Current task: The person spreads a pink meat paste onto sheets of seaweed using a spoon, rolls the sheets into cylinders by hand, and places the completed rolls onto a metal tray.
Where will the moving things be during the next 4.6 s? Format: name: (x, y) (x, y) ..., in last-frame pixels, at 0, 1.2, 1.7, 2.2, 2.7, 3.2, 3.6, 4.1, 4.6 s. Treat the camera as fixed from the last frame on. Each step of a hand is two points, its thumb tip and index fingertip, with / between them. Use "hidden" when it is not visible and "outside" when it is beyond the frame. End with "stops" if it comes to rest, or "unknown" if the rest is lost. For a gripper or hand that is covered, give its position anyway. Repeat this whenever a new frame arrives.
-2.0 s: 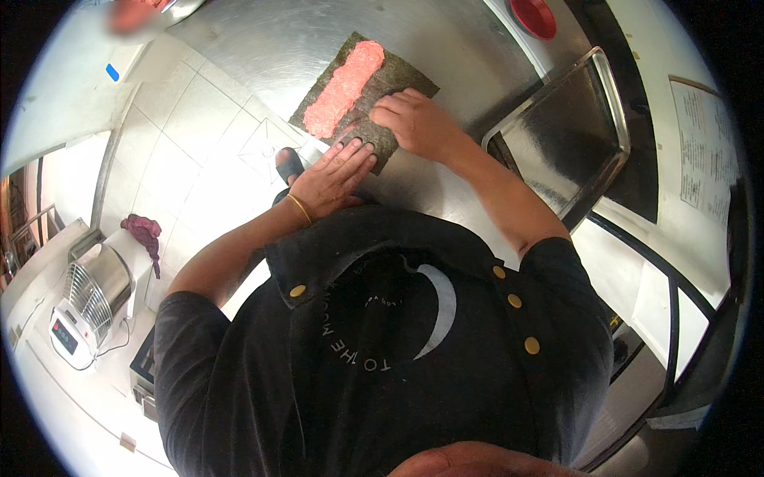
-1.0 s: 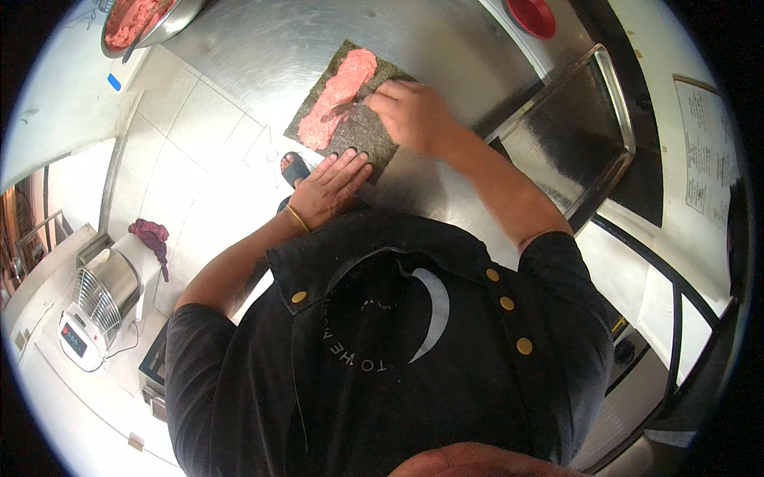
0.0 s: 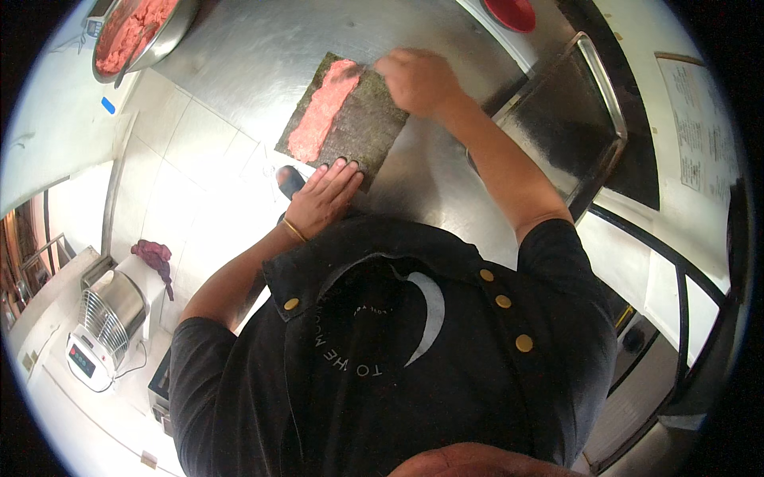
metal spoon: (356, 70) (339, 108) (313, 169) (327, 149) (352, 111) (339, 112) (337, 100) (319, 115) (338, 115)
right hand: (393, 73)/(390, 68) (372, 121)/(370, 114) (352, 168)/(345, 161) (360, 144)/(349, 140) (389, 115)/(375, 104) (367, 125)/(366, 118) (367, 114)/(360, 108) (357, 112)/(346, 106) (366, 116)/(346, 115)

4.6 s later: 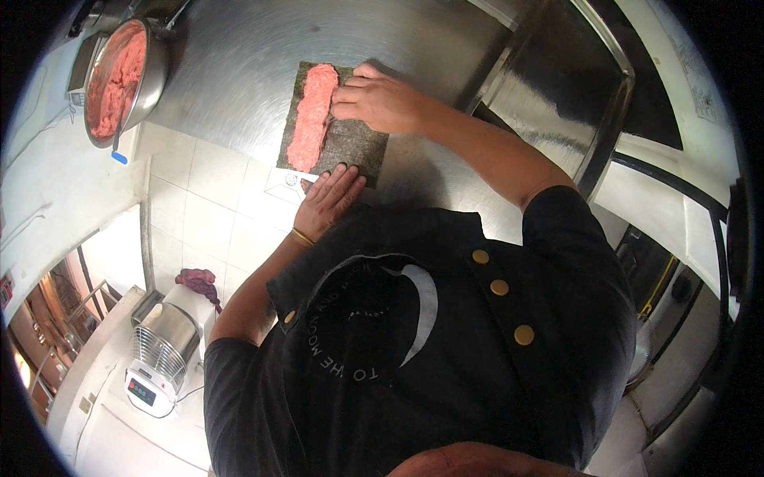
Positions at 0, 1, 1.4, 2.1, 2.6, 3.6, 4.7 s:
metal spoon: (328, 119) (359, 38) (326, 74) (353, 48) (449, 141) (374, 125) (355, 162)
left hand: (348, 206)/(362, 178) (346, 206)/(362, 182) (343, 202)/(362, 181) (285, 124)/(295, 96) (321, 150)/(339, 129) (286, 172)/(298, 161) (295, 170)/(311, 158)
right hand: (356, 113)/(337, 117) (395, 35)/(380, 29) (363, 67)/(349, 62) (377, 70)/(377, 54) (411, 170)/(438, 154) (378, 154)/(394, 132) (376, 189)/(373, 174)

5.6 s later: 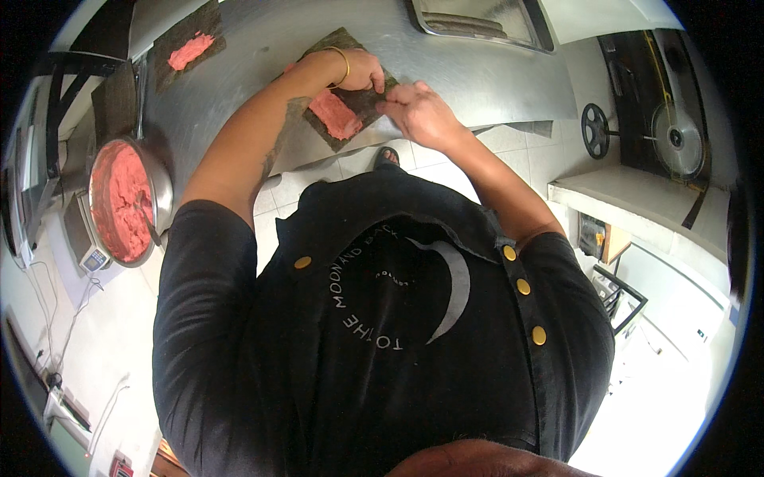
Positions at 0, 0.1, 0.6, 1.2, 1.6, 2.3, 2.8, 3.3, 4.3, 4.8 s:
metal spoon: (370, 118) (355, 103) (360, 119) (357, 122) (362, 137) (363, 132) (374, 104) (364, 103) (368, 124) (363, 124)
right hand: (396, 116)/(381, 106) (391, 105)/(378, 95) (389, 106)/(373, 99) (387, 118)/(379, 115) (395, 127)/(380, 127) (395, 124)/(383, 117) (402, 105)/(393, 97) (396, 100)/(385, 95) (401, 120)/(391, 114) (395, 132)/(385, 124)

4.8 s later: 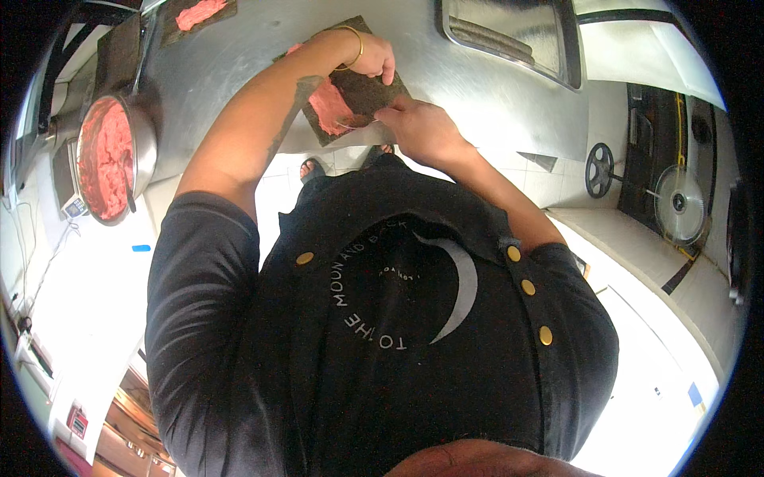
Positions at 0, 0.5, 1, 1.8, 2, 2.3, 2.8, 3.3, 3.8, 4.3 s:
metal spoon: (359, 120) (371, 134) (357, 130) (327, 144) (400, 116) (342, 130) (376, 111) (385, 102) (399, 85) (393, 79)
left hand: (368, 74)/(385, 82) (374, 73)/(388, 80) (377, 71)/(394, 79) (378, 64)/(395, 70) (352, 7)/(363, 2) (277, 78)/(284, 67) (280, 91)/(280, 75) (280, 96)/(278, 78) (338, 154)/(350, 136) (336, 159)/(348, 135)
right hand: (390, 136)/(382, 125) (402, 162)/(390, 140) (370, 166)/(366, 138) (356, 168)/(353, 147) (385, 141)/(399, 134) (348, 142)/(365, 133) (366, 137)/(394, 123) (369, 123)/(403, 117) (384, 105)/(413, 100) (395, 109)/(407, 97)

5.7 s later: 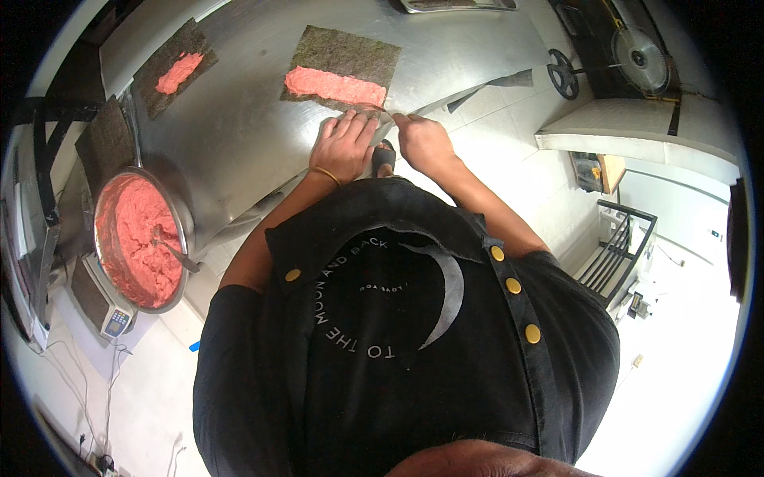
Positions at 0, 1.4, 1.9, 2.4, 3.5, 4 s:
metal spoon: (375, 110) (326, 96) (310, 73) (384, 97) (283, 74) (292, 88)
left hand: (370, 148)/(375, 118) (372, 152)/(370, 141) (372, 153)/(377, 133) (356, 146)/(338, 110) (333, 141)/(311, 115) (332, 142)/(311, 117)
right hand: (402, 134)/(398, 118) (352, 113)/(346, 98) (344, 97)/(334, 83) (413, 116)/(402, 103) (289, 50)/(280, 63) (306, 56)/(293, 71)

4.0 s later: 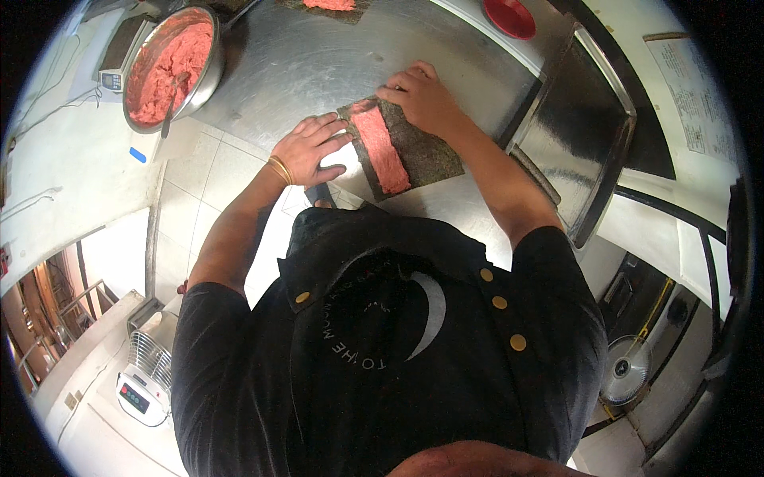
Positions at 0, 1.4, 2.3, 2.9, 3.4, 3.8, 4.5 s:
metal spoon: (366, 104) (399, 178) (401, 185) (404, 179) (396, 188) (380, 193) (404, 188)
left hand: (339, 168)/(349, 136) (338, 162)/(347, 132) (337, 161)/(348, 131) (414, 160)/(430, 146) (423, 163)/(440, 146) (424, 162)/(445, 147) (427, 158)/(440, 146)
right hand: (403, 97)/(383, 95) (429, 168)/(410, 163) (427, 188)/(412, 178) (430, 206)/(426, 189) (406, 223)/(406, 202) (399, 221)/(402, 202) (408, 222)/(408, 203)

